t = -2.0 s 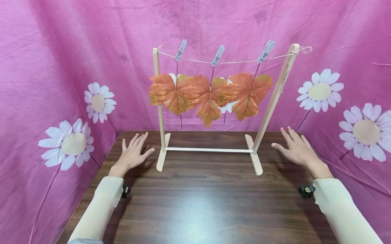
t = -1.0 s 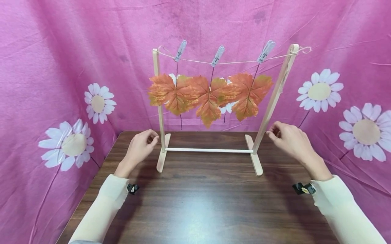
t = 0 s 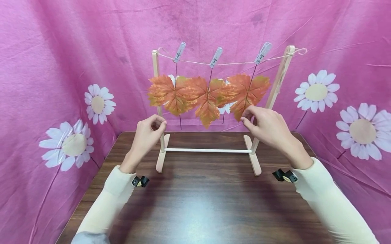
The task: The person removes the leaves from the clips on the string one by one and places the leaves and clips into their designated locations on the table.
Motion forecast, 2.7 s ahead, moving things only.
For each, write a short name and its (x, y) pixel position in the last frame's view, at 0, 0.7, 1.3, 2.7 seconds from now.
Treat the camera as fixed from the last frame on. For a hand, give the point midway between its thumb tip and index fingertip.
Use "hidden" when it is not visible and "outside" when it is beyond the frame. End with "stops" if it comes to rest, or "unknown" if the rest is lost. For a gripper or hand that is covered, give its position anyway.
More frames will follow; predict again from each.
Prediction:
left hand: (168, 123) (174, 108) (177, 91) (178, 62)
right hand: (248, 119) (227, 101) (205, 76) (180, 39)

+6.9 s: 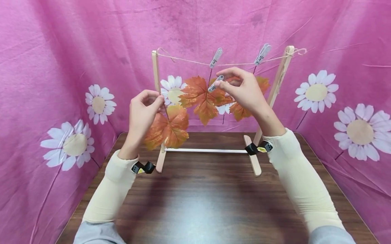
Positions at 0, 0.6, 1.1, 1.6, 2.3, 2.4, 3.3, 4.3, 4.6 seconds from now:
orange maple leaf: (168, 127) (182, 135) (195, 139) (206, 138) (204, 144) (204, 146) (205, 160) (204, 174) (204, 174)
gray clothespin: (216, 84) (227, 99) (238, 109) (246, 118) (257, 127) (259, 127) (274, 136) (269, 145) (268, 145)
left hand: (165, 96) (175, 107) (176, 112) (179, 121) (179, 134) (179, 136) (180, 151) (184, 172) (183, 176)
right hand: (221, 78) (233, 94) (244, 105) (252, 113) (263, 127) (266, 129) (279, 138) (274, 146) (273, 146)

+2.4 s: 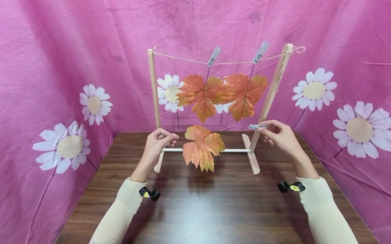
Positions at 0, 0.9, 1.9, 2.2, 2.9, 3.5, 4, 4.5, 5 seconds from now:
orange maple leaf: (202, 146) (204, 161) (203, 174) stops
gray clothespin: (258, 127) (273, 136) (268, 144) (267, 144) (265, 146) stops
left hand: (176, 136) (178, 152) (182, 173) (181, 177) (179, 180) (179, 180) (180, 179) (175, 164) (174, 154)
right hand: (265, 129) (278, 137) (273, 145) (272, 145) (271, 147) (272, 148) (272, 148) (275, 143) (273, 137)

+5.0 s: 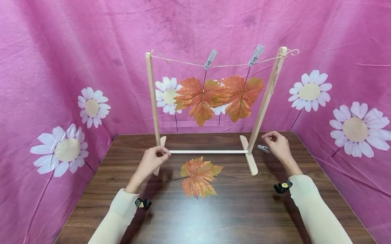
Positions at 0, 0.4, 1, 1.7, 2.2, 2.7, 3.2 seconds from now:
left hand: (172, 156) (173, 149) (178, 139) (186, 121) (193, 107) (200, 95) (205, 82)
right hand: (271, 137) (268, 132) (257, 126) (238, 116) (230, 101) (227, 83) (225, 63)

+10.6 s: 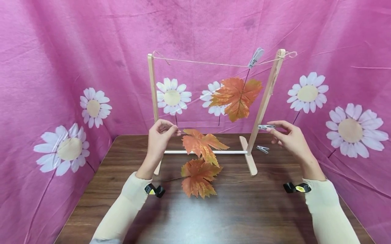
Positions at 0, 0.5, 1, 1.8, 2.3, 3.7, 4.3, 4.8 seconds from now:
orange maple leaf: (202, 144) (202, 155) (200, 161) (199, 170) (201, 172) stops
gray clothespin: (266, 127) (265, 138) (265, 146) (265, 153) (265, 154) (266, 156) stops
left hand: (178, 127) (178, 140) (175, 150) (176, 162) (177, 167) (178, 170) (178, 160) (184, 150)
right hand: (273, 127) (273, 140) (272, 147) (271, 155) (271, 156) (272, 157) (275, 151) (267, 139)

